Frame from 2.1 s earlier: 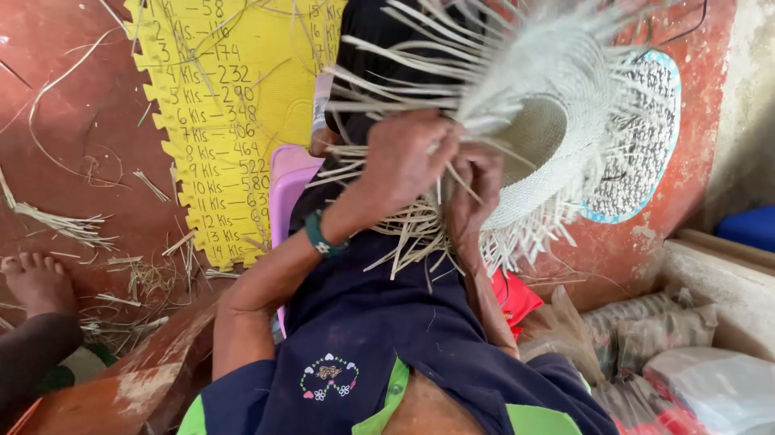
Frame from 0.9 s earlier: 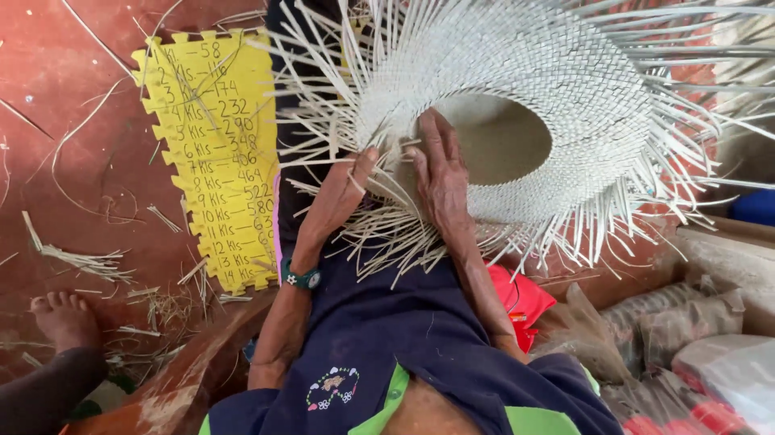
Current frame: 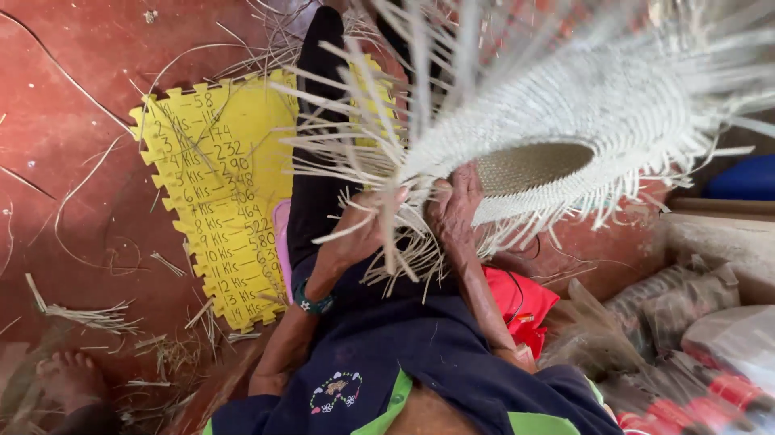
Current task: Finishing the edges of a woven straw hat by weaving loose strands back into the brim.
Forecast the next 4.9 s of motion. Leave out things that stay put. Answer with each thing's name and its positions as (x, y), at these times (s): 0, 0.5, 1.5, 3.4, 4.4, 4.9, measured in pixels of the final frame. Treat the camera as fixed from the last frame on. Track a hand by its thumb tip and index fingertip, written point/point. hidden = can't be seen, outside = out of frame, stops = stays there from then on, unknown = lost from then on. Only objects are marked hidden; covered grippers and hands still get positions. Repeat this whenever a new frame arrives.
woven straw hat: (539, 147) (496, 129) (482, 108) (534, 144) (564, 100) (558, 121)
left hand: (398, 205)/(405, 211) (385, 187)/(383, 198) (375, 168)/(372, 159) (407, 163)/(427, 145) (433, 100)/(433, 121) (459, 107)/(426, 143)
right hand: (440, 189)/(455, 153) (421, 158)/(430, 139) (401, 147)/(412, 122) (726, 21)/outside (508, 160)/(533, 134) (450, 163)/(492, 122)

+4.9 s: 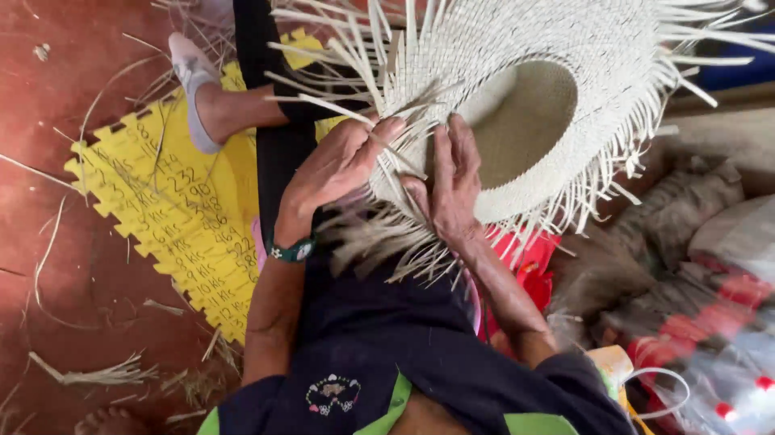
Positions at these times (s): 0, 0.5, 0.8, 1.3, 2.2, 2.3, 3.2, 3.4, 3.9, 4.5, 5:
woven straw hat: (515, 115) (508, 114) (499, 122) (499, 113) (506, 111) (507, 112) (495, 111) (495, 118) (511, 126) stops
left hand: (397, 123)/(372, 168) (374, 143)/(371, 126) (366, 158)/(360, 136) (374, 144)/(354, 121) (385, 159)/(393, 152) (382, 155)/(384, 148) (348, 157)/(346, 158) (349, 159)/(354, 165) (368, 182)/(371, 180) (371, 183)/(377, 183) (376, 182)/(379, 181)
right hand: (403, 186)/(439, 130) (407, 178)/(423, 135) (399, 178)/(414, 131) (417, 167)/(423, 126) (399, 177)/(380, 137) (391, 163)/(376, 144) (373, 185)/(381, 178) (377, 188)/(387, 182) (384, 201)/(387, 179) (390, 188)/(396, 188) (406, 171)/(392, 176)

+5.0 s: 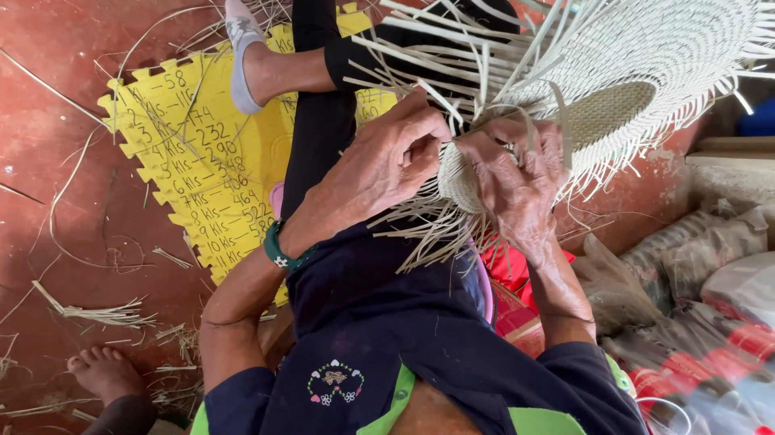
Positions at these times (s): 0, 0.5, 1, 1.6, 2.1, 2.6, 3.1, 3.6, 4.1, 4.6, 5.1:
woven straw hat: (599, 103) (600, 99) (596, 98) (599, 95) (608, 101) (607, 102) (606, 96) (620, 99) (621, 94) (612, 102) (602, 80)
left hand: (438, 146)/(442, 145) (444, 145)/(450, 143) (448, 141)/(463, 134) (451, 144)/(453, 140) (458, 147)/(465, 140) (452, 156)/(467, 151) (450, 140)/(460, 137) (468, 143)/(468, 146) (468, 140)/(465, 148) (481, 124)/(477, 127) (495, 150)/(494, 150)
right hand: (478, 135)/(461, 140) (476, 123)/(470, 128) (472, 125)/(473, 134) (541, 96)/(545, 95) (495, 159)/(479, 151) (476, 145)/(471, 130) (477, 158)/(460, 153) (491, 101)/(497, 110) (499, 119)/(495, 102) (482, 145)/(505, 144) (493, 107)/(506, 91)

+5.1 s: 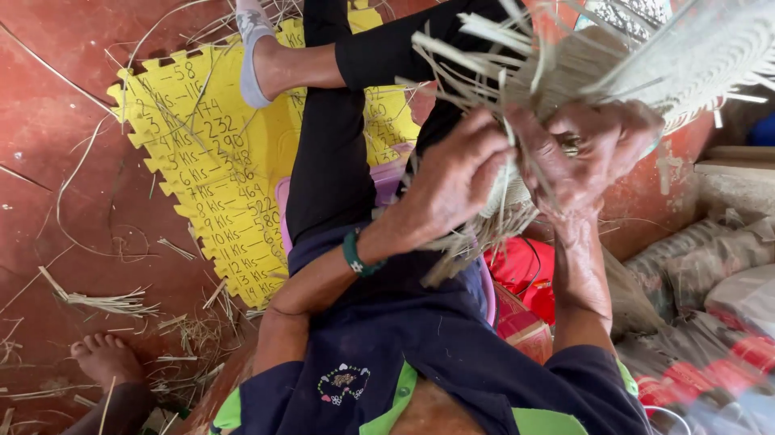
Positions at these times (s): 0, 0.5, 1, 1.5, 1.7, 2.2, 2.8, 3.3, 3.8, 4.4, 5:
woven straw hat: (624, 85) (639, 92) (649, 104) (616, 97) (622, 104) (650, 116) (635, 114) (634, 122) (618, 124) stops
left hand: (510, 152)/(508, 152) (514, 144)/(518, 125) (514, 138)/(513, 130) (509, 138)/(506, 133) (517, 143)/(502, 148) (520, 156)/(517, 148) (495, 140)/(502, 134) (502, 145)/(486, 146) (462, 142)/(454, 149) (456, 152)/(460, 153) (455, 154)/(459, 158)
right hand: (510, 108)/(524, 92) (523, 128)/(545, 121) (546, 146)/(553, 134) (531, 135)/(536, 139) (512, 149)/(521, 143) (531, 160)/(525, 148) (529, 163)/(519, 147) (496, 164)/(508, 156) (477, 175)/(489, 167) (478, 167)/(481, 158) (491, 149)/(486, 142)

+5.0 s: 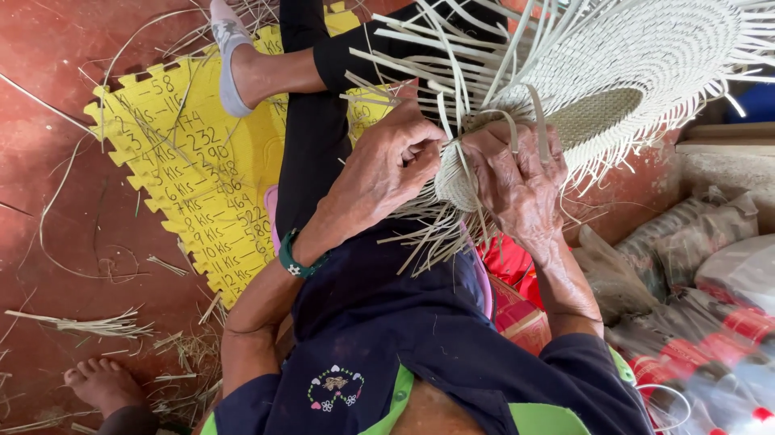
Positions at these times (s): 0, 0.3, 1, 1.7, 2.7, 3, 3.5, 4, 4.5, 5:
woven straw hat: (587, 103) (588, 101) (579, 105) (581, 100) (593, 99) (581, 97) (615, 135) (651, 208) (620, 140) (533, 132)
left hand: (436, 149)/(440, 152) (443, 146)/(451, 146) (442, 139)/(443, 143) (442, 145)/(449, 145) (447, 134)/(449, 134) (435, 127)/(441, 130) (463, 203)/(463, 199) (476, 253)/(478, 248) (466, 182)/(464, 172) (436, 187)/(435, 177)
right hand: (470, 141)/(464, 134) (467, 134)/(464, 122) (600, 110)/(626, 106) (460, 143)/(447, 130) (457, 137)/(468, 93) (462, 145)/(445, 143) (482, 187)/(473, 176) (495, 274)/(486, 265) (468, 195)/(469, 194) (420, 191)/(418, 194)

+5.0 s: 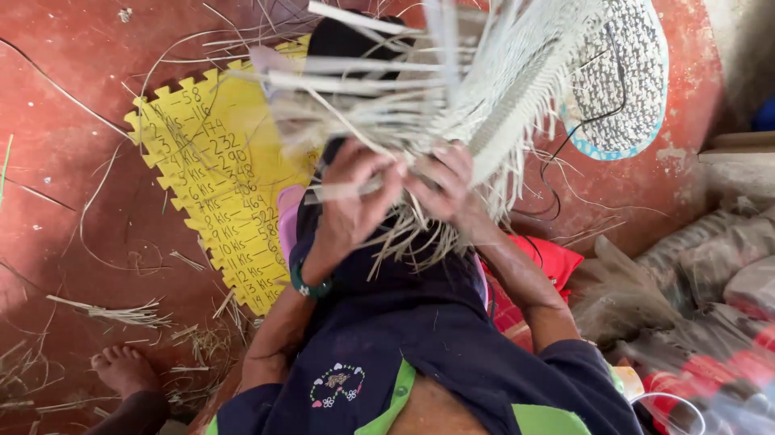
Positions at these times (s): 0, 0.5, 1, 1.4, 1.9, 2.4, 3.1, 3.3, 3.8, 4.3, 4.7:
woven straw hat: (496, 115) (453, 87) (455, 87) (449, 90) (423, 62) (430, 47) (454, 77) (464, 92) (443, 82) (434, 78) (424, 78)
left hand: (405, 163)/(403, 153) (331, 121)/(330, 113) (374, 177)/(355, 162) (230, 163)/(231, 155) (321, 99)/(327, 90) (325, 100)/(331, 99) (361, 133)/(345, 104) (356, 144)/(340, 125) (339, 114)/(342, 119) (342, 128)/(343, 119) (340, 115)/(339, 114)
right hand: (400, 175)/(398, 178) (345, 144)/(331, 133) (357, 171)/(355, 143) (355, 138)/(345, 129) (345, 132)/(338, 124) (347, 129)/(338, 131) (371, 153)/(359, 153) (365, 147)/(352, 146) (402, 139)/(376, 136) (347, 120)/(327, 102) (348, 112)/(341, 107)

